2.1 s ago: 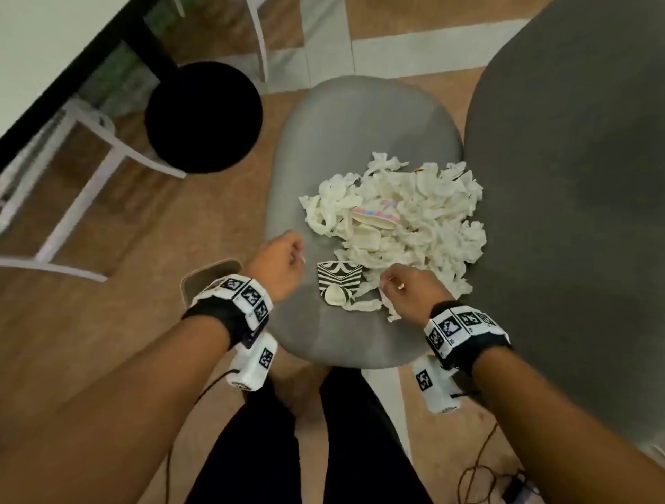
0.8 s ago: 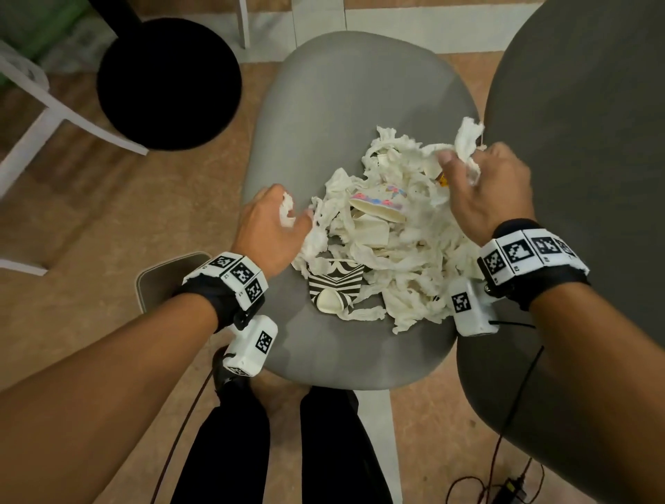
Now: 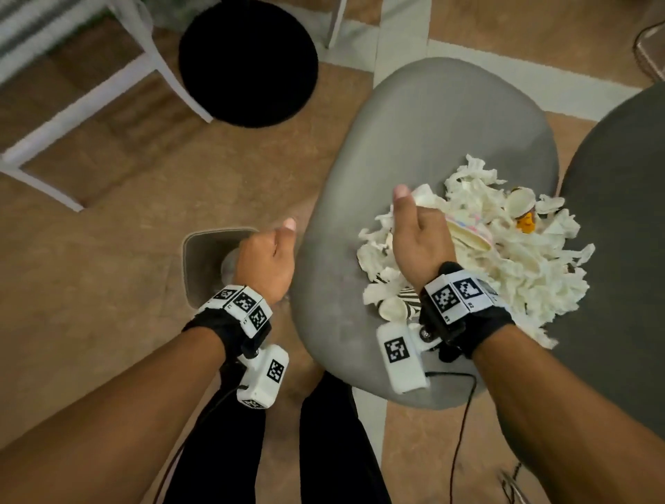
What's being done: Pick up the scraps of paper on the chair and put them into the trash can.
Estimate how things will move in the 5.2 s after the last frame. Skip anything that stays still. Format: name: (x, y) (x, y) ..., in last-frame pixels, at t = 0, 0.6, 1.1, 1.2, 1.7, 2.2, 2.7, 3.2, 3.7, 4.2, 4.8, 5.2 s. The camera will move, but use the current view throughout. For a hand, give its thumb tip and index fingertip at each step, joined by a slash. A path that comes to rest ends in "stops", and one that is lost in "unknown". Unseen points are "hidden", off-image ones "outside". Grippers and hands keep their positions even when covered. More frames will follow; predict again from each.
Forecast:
small crumpled white paper wad: (265, 261) (206, 280) (229, 260) (229, 260) hidden hidden hidden hidden hidden hidden hidden hidden
ragged white paper scraps: (426, 197) (239, 271) (240, 275) (240, 275) hidden hidden hidden hidden hidden hidden hidden hidden
twisted white paper scraps: (376, 260) (376, 260) (376, 260) (376, 260) (376, 260) (409, 218) (382, 258) (394, 225) (369, 214) (192, 257) (213, 267) hidden
bunch of white paper strips: hidden hidden hidden hidden (579, 260) (579, 260) (574, 240) (556, 242) (442, 224) (204, 266) (221, 268) hidden
left hand: (288, 218)/(282, 260) (187, 293)/(187, 274) (197, 293)/(206, 284) (208, 277)/(217, 273) (403, 251)/(416, 218) (428, 206)/(416, 213) (385, 273)/(400, 246) (396, 220)/(387, 239) (365, 175)/(347, 214) (202, 249)/(205, 262) (206, 265)/(212, 260) (302, 241)/(306, 231)
right hand: (401, 184)/(412, 234) (230, 272)/(234, 262) (229, 282)/(225, 277) (241, 269)/(235, 268) (488, 255)/(476, 246) (527, 269)/(536, 237) (573, 235)/(562, 227) (541, 206)/(537, 245) (471, 163)/(471, 217) (203, 206)/(214, 234) (223, 263)/(226, 268) (308, 196)/(306, 213)

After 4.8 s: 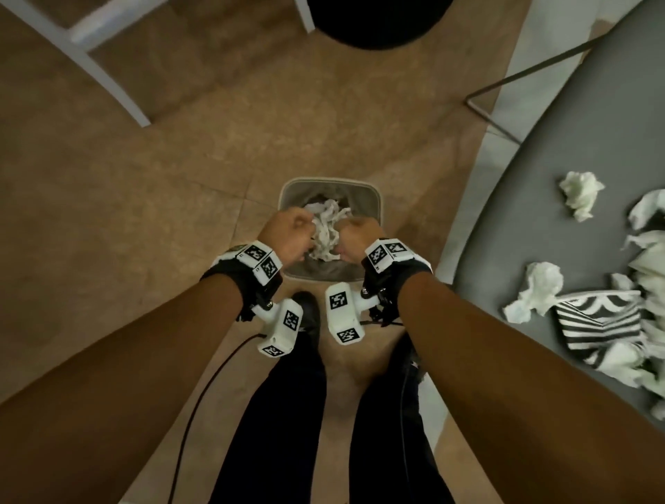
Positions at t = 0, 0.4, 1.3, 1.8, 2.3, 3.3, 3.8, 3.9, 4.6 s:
zebra-striped paper cup: (601, 324) (601, 324) (601, 324) (601, 324) (601, 324) (601, 324) (601, 324) (601, 324) (616, 339)
small crumpled white paper scrap: (581, 193) (581, 193) outside outside outside (334, 213) (311, 248) (328, 240) hidden
torn white paper piece: hidden outside outside outside outside (418, 203) (333, 226) (337, 219) hidden
left hand: (315, 225)/(319, 219) (510, 224)/(505, 208) outside outside outside (341, 221)/(351, 226) (308, 230)/(306, 225) (308, 224)/(313, 219) (630, 349)/(640, 280)
right hand: (335, 226)/(332, 232) (549, 154)/(525, 182) outside outside outside (439, 191)/(434, 183) (336, 238)/(347, 222) (345, 229)/(353, 215) outside

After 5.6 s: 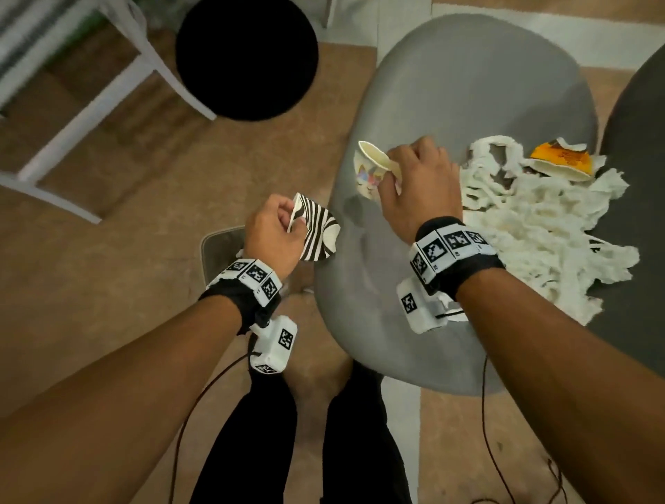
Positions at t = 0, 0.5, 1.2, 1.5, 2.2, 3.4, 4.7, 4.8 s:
zebra-striped paper cup: (315, 228) (225, 270) hidden hidden hidden hidden hidden hidden
pink and blue patterned paper cup: (374, 170) (245, 253) (290, 242) hidden hidden hidden hidden hidden
flattened white paper cup: (447, 225) (447, 225) (447, 225) (446, 196) (450, 203) (390, 206) (249, 260) hidden
large crumpled white paper wad: hidden hidden (501, 224) (501, 224) (475, 246) (443, 214) (270, 268) (270, 268)
left hand: (301, 217)/(297, 211) (213, 264)/(209, 258) (415, 237)/(430, 220) (444, 222)/(454, 211) (431, 207)/(425, 205) (369, 216)/(366, 215) (238, 246)/(245, 248) (269, 221)/(276, 223)
right hand: (388, 175)/(391, 163) (242, 267)/(260, 251) (453, 228)/(447, 222) (546, 242)/(567, 206) (492, 268)/(496, 216) (448, 194)/(463, 227) (269, 239)/(267, 241) (307, 223)/(297, 225)

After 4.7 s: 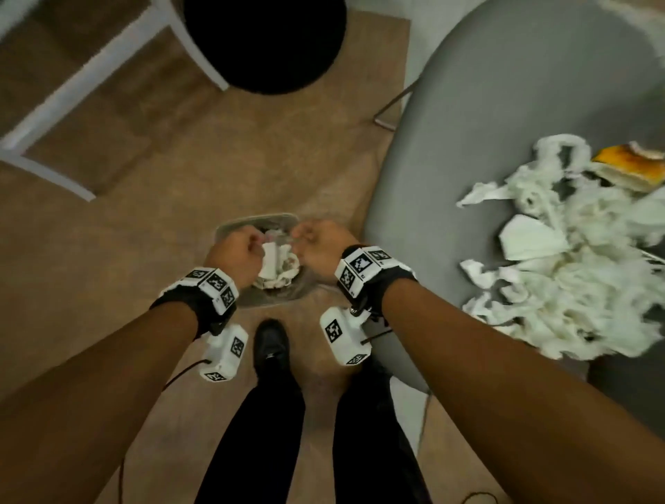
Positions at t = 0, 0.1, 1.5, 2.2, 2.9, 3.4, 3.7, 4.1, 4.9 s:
orange paper cup: (631, 166) (631, 166) (631, 166) (631, 166) (631, 166) (631, 166) (620, 159) (602, 149) (506, 167)
flattened white paper cup with tissue: (531, 239) (531, 239) (400, 200) (241, 261) hidden hidden hidden hidden hidden
long twisted white paper strips: hidden hidden (543, 151) (543, 151) (543, 151) (529, 166) (516, 186) (483, 172) (453, 251)
left hand: (258, 245)/(264, 247) (297, 219)/(304, 222) (407, 211)/(391, 195) (239, 258)/(222, 257) (434, 198)/(439, 185) (516, 215)/(543, 184) (492, 194)/(487, 198) (453, 183)/(466, 164) (446, 185)/(426, 225)
right hand: (297, 241)/(293, 241) (345, 226)/(332, 227) (496, 206)/(500, 216) (279, 267)/(288, 265) (504, 219)/(486, 215) (648, 196)/(628, 198) (638, 172)/(650, 148) (607, 164)/(634, 135) (515, 181)/(535, 145)

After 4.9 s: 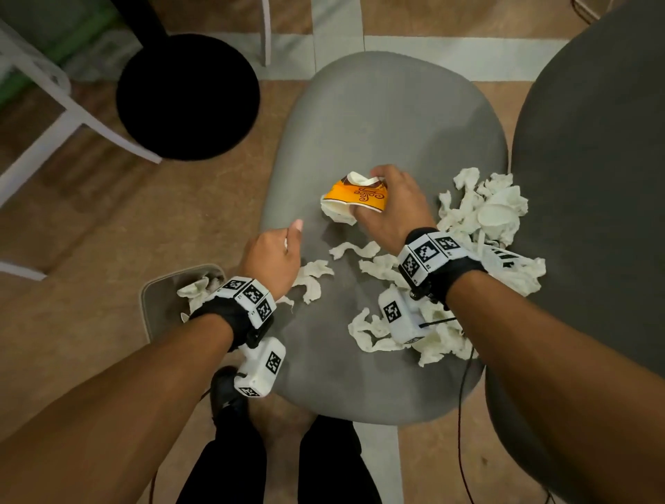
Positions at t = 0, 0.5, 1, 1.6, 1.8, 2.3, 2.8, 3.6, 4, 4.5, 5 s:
orange paper cup: (354, 196) (217, 254) (196, 301) hidden hidden hidden hidden hidden hidden hidden hidden
crushed white paper cup: (498, 217) (498, 217) (498, 217) (498, 217) (498, 217) (498, 217) (477, 202) (371, 199) (225, 243) (186, 304) hidden
long twisted white paper strips: (306, 276) (164, 317) (162, 321) hidden hidden hidden hidden hidden hidden hidden hidden
curled white paper strips: (354, 249) (354, 249) (354, 249) (354, 249) (354, 249) (340, 249) (385, 260) (309, 254) (174, 296) (168, 309) hidden
left hand: (297, 221)/(283, 258) (154, 255)/(152, 294) (164, 323)/(152, 294) (222, 243)/(234, 235) (339, 241)/(338, 206) (374, 253)/(387, 261) (400, 298)/(401, 262) (310, 245)/(299, 276) (174, 277)/(171, 291) (164, 297)/(163, 287) (246, 253)/(253, 249)
right hand: (358, 207)/(372, 175) (210, 266)/(226, 239) (193, 306)/(203, 273) (253, 250)/(242, 245) (373, 230)/(361, 225) (498, 219)/(506, 195) (458, 217)/(488, 189) (346, 211)/(379, 170) (201, 256)/(236, 219) (167, 312)/(200, 292) (259, 258)/(256, 255)

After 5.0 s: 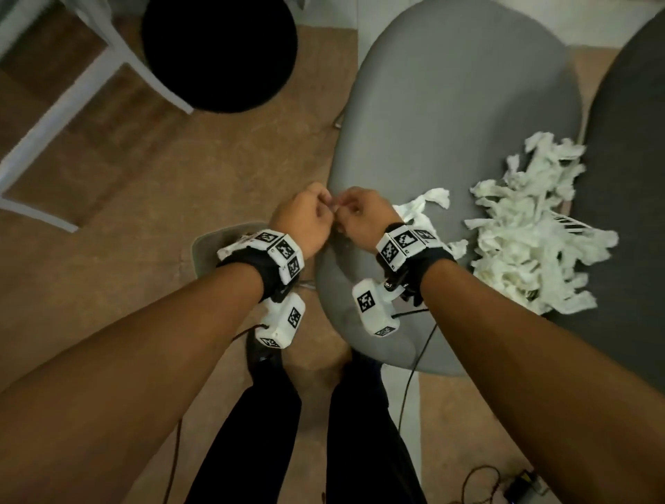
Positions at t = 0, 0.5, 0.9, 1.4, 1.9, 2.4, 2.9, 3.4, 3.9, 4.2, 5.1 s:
crumpled white paper strip: (424, 206) (445, 274) (462, 245) (457, 265) (428, 217) (418, 242) (362, 224) (198, 257) (221, 274) hidden hidden
clump of white paper scraps: (504, 208) (519, 208) (501, 194) (500, 182) (503, 173) (473, 188) (415, 229) (248, 219) (256, 269) (256, 269) hidden
left hand: (322, 209)/(327, 205) (442, 279)/(446, 272) (487, 257)/(478, 228) (472, 273)/(468, 268) (432, 224)/(428, 209) (424, 257)/(406, 231) (370, 235)/(361, 251) (217, 262)/(205, 256) (217, 260)/(217, 264) (271, 212)/(278, 211) (445, 209)/(453, 169)
right hand: (335, 214)/(329, 212) (526, 213)/(534, 198) (530, 201)/(520, 188) (559, 159)/(541, 146) (556, 139)/(546, 188) (517, 154)/(504, 180) (455, 162)/(453, 187) (241, 231)/(243, 223) (239, 254)/(234, 260) (304, 201)/(298, 202) (569, 166)/(568, 151)

